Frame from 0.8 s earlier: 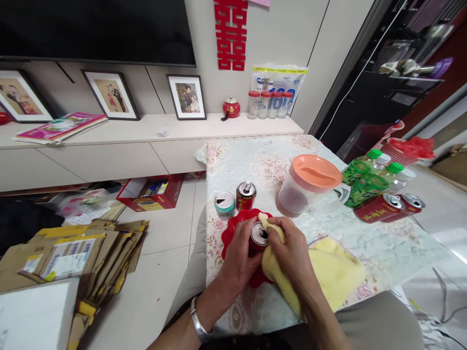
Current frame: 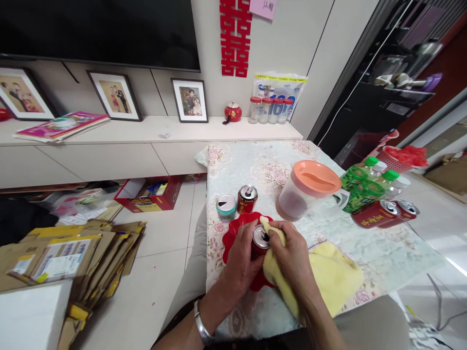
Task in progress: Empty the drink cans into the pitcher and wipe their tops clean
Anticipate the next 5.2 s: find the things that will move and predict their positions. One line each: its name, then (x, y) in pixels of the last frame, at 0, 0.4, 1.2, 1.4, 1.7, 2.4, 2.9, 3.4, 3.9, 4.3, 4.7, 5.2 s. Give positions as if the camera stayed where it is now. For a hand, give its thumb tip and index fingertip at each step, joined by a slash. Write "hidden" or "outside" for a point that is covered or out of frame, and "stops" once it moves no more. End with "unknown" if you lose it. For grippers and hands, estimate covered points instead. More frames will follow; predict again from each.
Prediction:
left hand: (269, 249)/(261, 221) (268, 250)/(261, 221) (270, 253)/(260, 221) (270, 253)/(260, 222) (267, 253)/(263, 223) (268, 252)/(257, 225) (261, 256)/(256, 226) (265, 251)/(257, 223) stops
right hand: (274, 232)/(269, 226) (274, 232)/(269, 227) (273, 241)/(268, 239) (273, 242)/(269, 241) (274, 224)/(270, 231) (278, 239)/(274, 240) (272, 233)/(269, 238) (280, 241)/(275, 241) (269, 245)/(265, 247) (273, 240)/(267, 243) (271, 233)/(271, 242) (277, 244)/(274, 244)

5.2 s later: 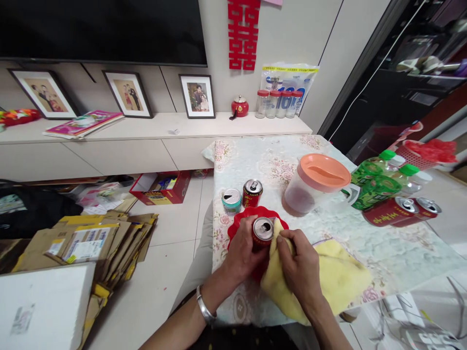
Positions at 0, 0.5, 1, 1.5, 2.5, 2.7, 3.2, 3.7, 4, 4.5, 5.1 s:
right hand: (280, 237)/(278, 237) (273, 233)/(269, 237) (283, 235)/(279, 233) (278, 233)/(273, 240) (274, 243)/(270, 245) (278, 243)/(272, 248) (276, 228)/(269, 229) (274, 237)/(270, 242) (280, 239)/(276, 234) (273, 235)/(266, 236) (278, 240)/(275, 238)

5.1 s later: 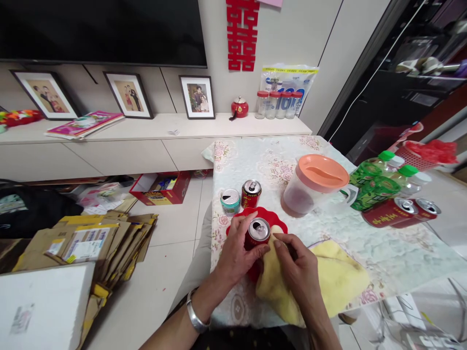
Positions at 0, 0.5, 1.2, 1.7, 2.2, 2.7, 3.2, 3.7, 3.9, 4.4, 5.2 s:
left hand: (271, 244)/(258, 213) (261, 240)/(258, 215) (265, 242)/(256, 221) (266, 242)/(256, 222) (269, 244)/(258, 216) (272, 244)/(259, 216) (260, 246)/(259, 216) (267, 246)/(257, 222) (269, 246)/(257, 223) (268, 247)/(257, 222) (271, 248)/(258, 218)
right hand: (276, 241)/(273, 239) (275, 226)/(267, 222) (275, 239)/(272, 247) (274, 225)/(267, 225) (269, 241)/(265, 242) (278, 234)/(272, 233) (269, 234)/(263, 238) (277, 239)/(271, 242) (279, 240)/(273, 240) (272, 226)/(264, 228) (278, 240)/(273, 243)

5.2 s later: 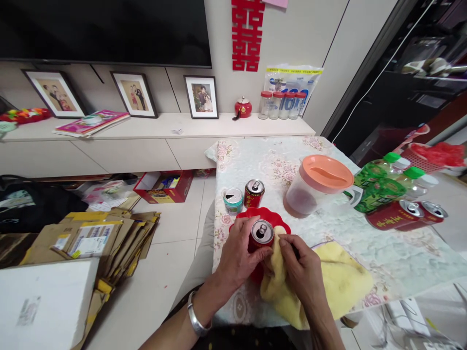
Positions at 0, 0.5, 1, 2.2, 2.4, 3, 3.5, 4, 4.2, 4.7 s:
left hand: (274, 247)/(261, 218) (265, 244)/(262, 219) (264, 243)/(260, 221) (269, 244)/(259, 219) (268, 241)/(256, 220) (269, 243)/(256, 220) (268, 246)/(257, 214) (266, 242)/(257, 217) stops
right hand: (281, 240)/(275, 242) (277, 227)/(268, 225) (270, 242)/(265, 243) (269, 240)/(265, 243) (272, 241)/(268, 246) (272, 228)/(262, 222) (269, 240)/(263, 235) (277, 236)/(271, 234) (277, 233)/(270, 228) (272, 228)/(264, 232)

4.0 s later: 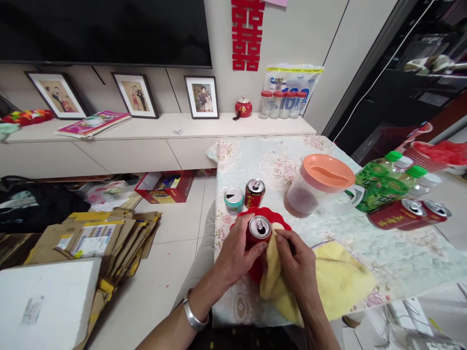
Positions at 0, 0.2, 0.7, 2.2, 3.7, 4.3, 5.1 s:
right hand: (278, 236)/(272, 234) (277, 232)/(270, 228) (272, 228)/(265, 232) (272, 235)/(266, 237) (270, 244)/(267, 245) (279, 231)/(271, 225) (273, 240)/(266, 234)

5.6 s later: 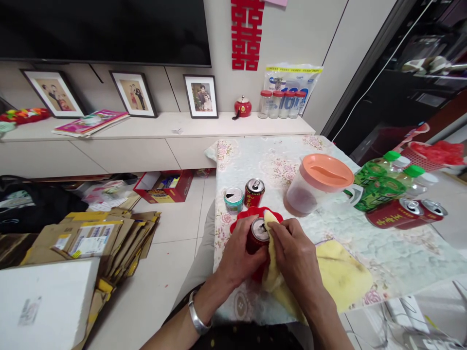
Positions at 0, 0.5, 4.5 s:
red drink can: (258, 235) (256, 236) (277, 261)
yellow cloth: (324, 274) (323, 275) (333, 275)
left hand: (267, 245)/(263, 218) (268, 249)/(258, 219) (301, 296)/(278, 237)
right hand: (275, 231)/(267, 233) (274, 247)/(266, 248) (296, 251)/(287, 237)

